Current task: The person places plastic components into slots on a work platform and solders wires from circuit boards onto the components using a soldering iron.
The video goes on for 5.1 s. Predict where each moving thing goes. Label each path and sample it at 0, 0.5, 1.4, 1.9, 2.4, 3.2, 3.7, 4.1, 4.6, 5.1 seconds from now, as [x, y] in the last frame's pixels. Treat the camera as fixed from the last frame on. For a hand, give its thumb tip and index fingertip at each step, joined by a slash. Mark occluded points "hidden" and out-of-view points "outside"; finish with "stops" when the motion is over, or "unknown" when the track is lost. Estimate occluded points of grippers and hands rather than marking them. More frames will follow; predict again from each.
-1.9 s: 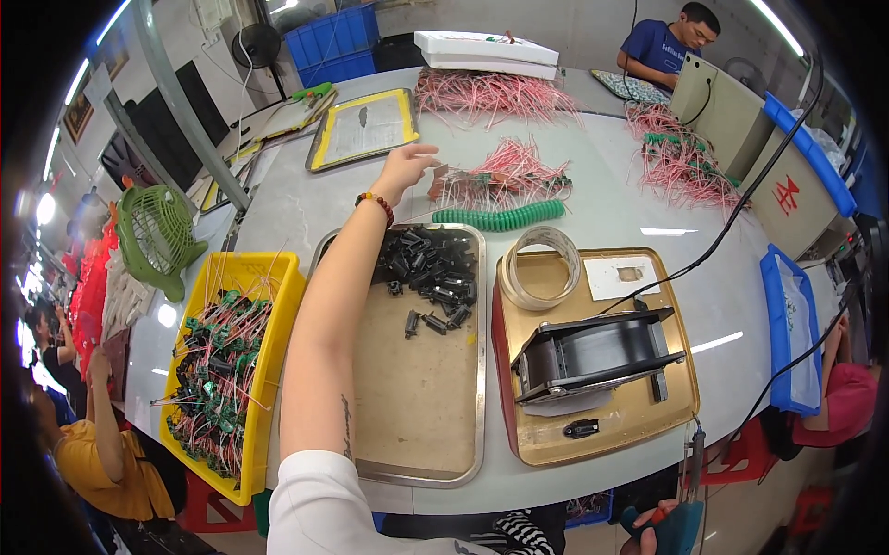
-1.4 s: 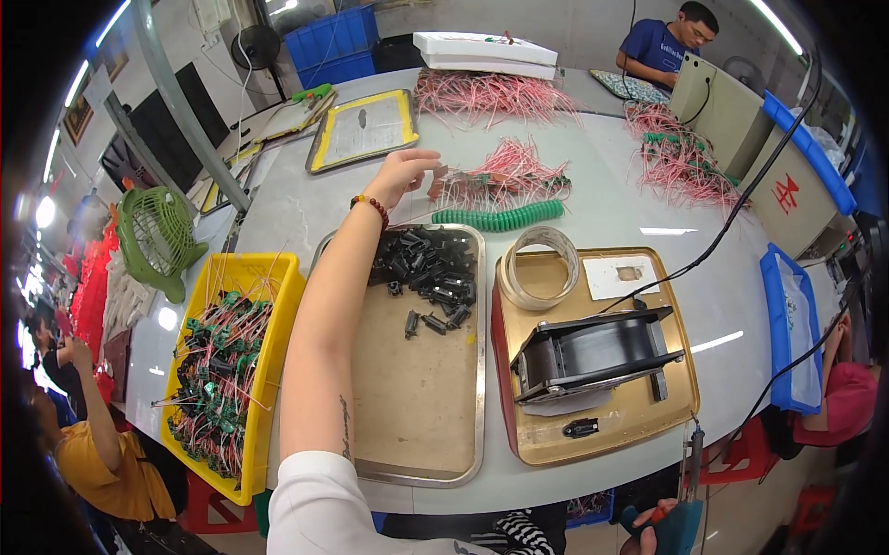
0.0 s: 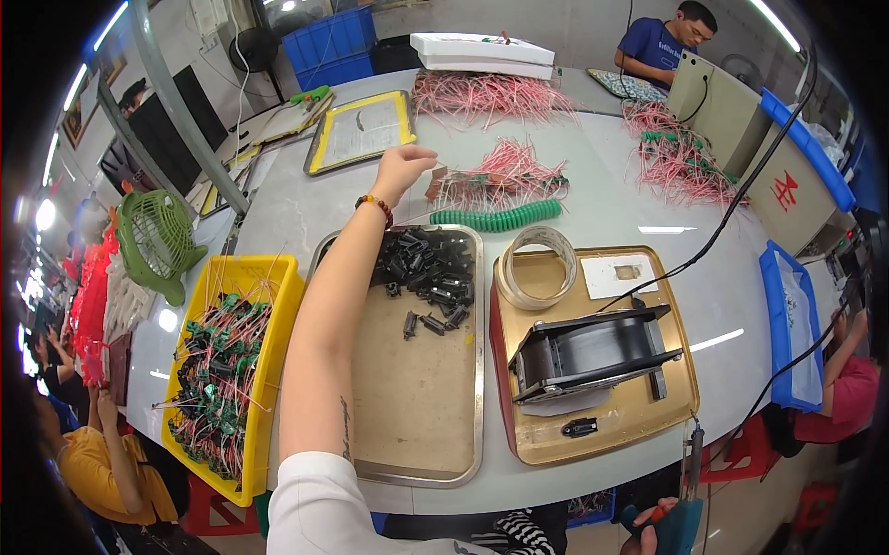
teal soldering gun: [685, 508] [684, 506] [680, 513] [678, 508] [681, 508] [707, 361] stops
left hand: [433, 163]/[433, 158] [444, 153]/[444, 147] [453, 157]/[450, 153] [449, 149]/[445, 144] [439, 147]/[436, 146] [452, 156]/[457, 154] [465, 162]/[466, 152] [468, 165]/[459, 152] [467, 167]/[462, 156] [469, 167]/[465, 160]
right hand: [642, 528]/[669, 500] [643, 526]/[674, 496] [644, 527]/[670, 502] [645, 526]/[663, 500] [656, 513]/[674, 499] [706, 425]/[739, 381] [621, 189]/[595, 164] [484, 157]/[473, 154] [472, 160]/[474, 157] [473, 154]/[480, 153]

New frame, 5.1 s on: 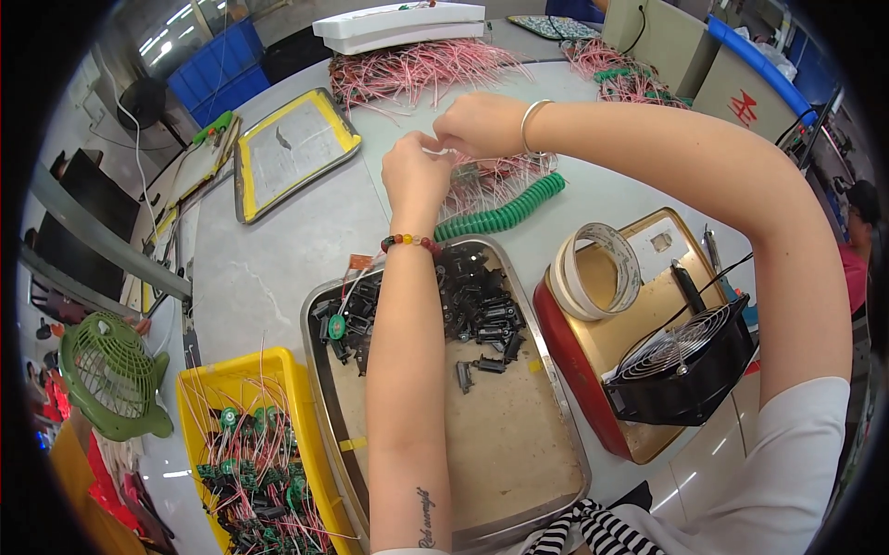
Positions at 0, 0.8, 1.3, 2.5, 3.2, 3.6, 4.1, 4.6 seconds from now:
green circuit board with wires: [336, 326] [338, 322] [336, 329] hidden outside outside [622, 538] [645, 512]
left hand: [443, 159]/[435, 151] [438, 146]/[440, 146] [407, 136]/[399, 138] unknown
right hand: [451, 143]/[456, 140] [459, 131]/[460, 128] [466, 132]/[450, 132] unknown

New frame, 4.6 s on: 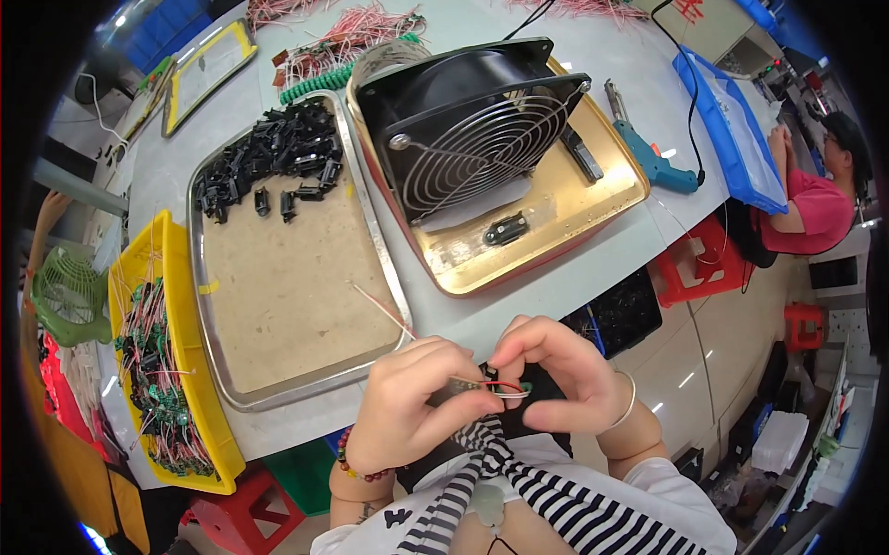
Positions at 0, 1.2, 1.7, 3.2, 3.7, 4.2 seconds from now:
green circuit board with wires: [479, 384] [473, 331] [466, 263] [461, 252] [464, 249] [467, 246]
left hand: [498, 406]/[477, 384] [498, 333]/[498, 325] [479, 253]/[472, 256] [471, 240]/[467, 234] [478, 240]/[474, 238] [477, 237]/[470, 230]
right hand: [516, 406]/[496, 364] [694, 523]/[688, 520] outside outside [667, 278]/[656, 294] [682, 191]/[667, 142]

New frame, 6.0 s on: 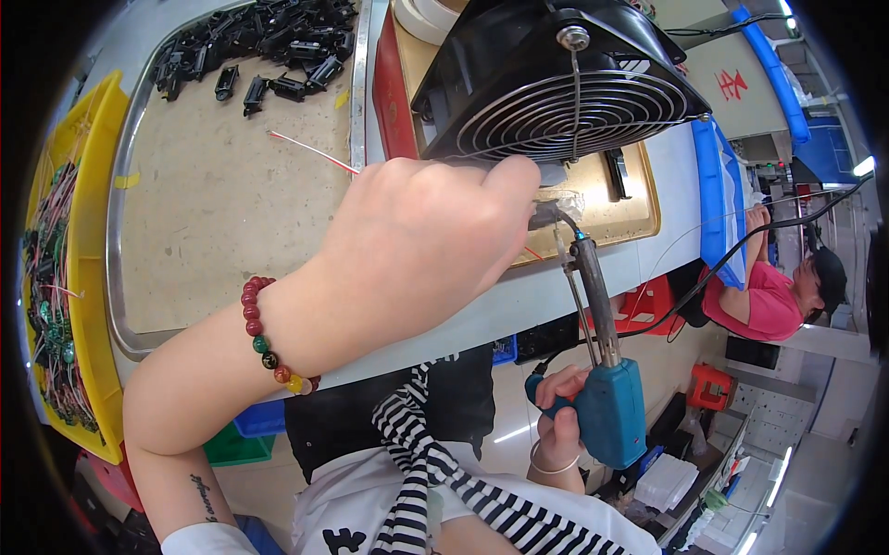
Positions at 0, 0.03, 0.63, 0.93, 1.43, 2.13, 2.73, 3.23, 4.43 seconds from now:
teal soldering gun: [608, 377] [609, 378] [614, 375] [630, 380] [632, 401] [675, 431] [677, 411] [673, 400] [661, 385]
left hand: [500, 211]/[496, 205] [500, 211]/[496, 205] [506, 213]/[500, 207] [503, 212]/[499, 206] [519, 221]/[503, 209] [514, 217]/[500, 201] [523, 259]/[505, 232] [508, 266]/[496, 252] [482, 225]/[481, 217]
right hand: [561, 414]/[573, 377] [561, 413]/[571, 377] [558, 414]/[572, 369] [572, 417]/[585, 364] [590, 416]/[604, 351] [601, 395]/[629, 348] [608, 403]/[635, 351] [602, 400]/[635, 348] [589, 406]/[598, 364]

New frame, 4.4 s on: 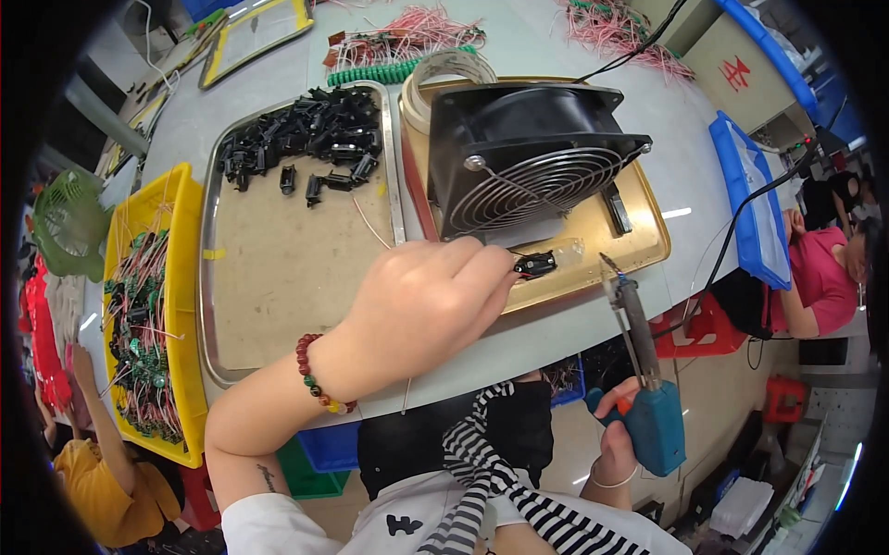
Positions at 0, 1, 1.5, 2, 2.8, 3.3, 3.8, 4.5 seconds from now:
teal soldering gun: [651, 397] [625, 392] [625, 391] [627, 390] [626, 389] [647, 392] stops
left hand: [496, 280]/[492, 275] [492, 275]/[488, 276] [490, 276]/[489, 276] [489, 277]/[487, 277] [490, 275]/[486, 279] [491, 273]/[486, 278] [493, 273]/[488, 278] [507, 314]/[485, 290]
right hand: [614, 426]/[627, 388] [591, 419]/[603, 400] [591, 416]/[603, 400] [590, 415]/[599, 406] [587, 414]/[594, 403] [606, 425]/[624, 380] stops

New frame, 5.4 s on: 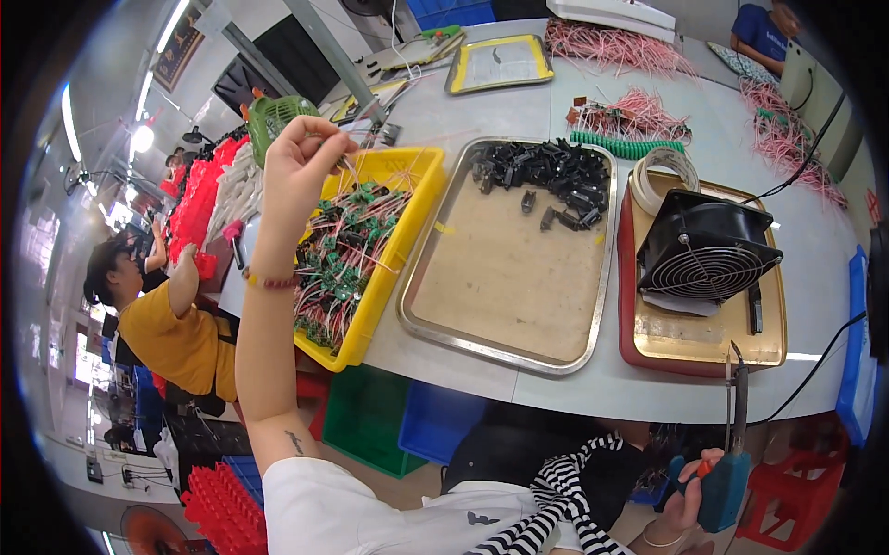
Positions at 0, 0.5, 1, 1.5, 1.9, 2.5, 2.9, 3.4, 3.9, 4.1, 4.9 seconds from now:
teal soldering gun: [729, 463] [727, 464] [724, 463] [727, 464] [724, 468] [726, 471] [727, 476] stops
green circuit board with wires: [347, 155] [381, 167] [372, 205] [377, 208] hidden hidden hidden hidden hidden hidden hidden
black plastic component: [389, 135] [411, 147] [369, 189] [387, 196] hidden hidden hidden hidden hidden hidden hidden
black plastic component: [528, 203] [528, 203] [528, 203] [528, 203] [528, 198] [544, 297] [590, 309] [649, 327] stops
black plastic component: [547, 218] [547, 218] [547, 218] [547, 218] [547, 218] [547, 218] [547, 218] [547, 218] [545, 220] [543, 221] [644, 312]
left hand: [345, 137]/[341, 134] [379, 156]/[373, 154] [377, 203]/[365, 215] [380, 207]/[359, 201] [524, 214]/[523, 190] [542, 304]/[527, 294] [580, 316]/[582, 304] [635, 334]/[642, 323] [565, 246]/[563, 224] [549, 230]/[546, 211] [627, 313]/[633, 298]

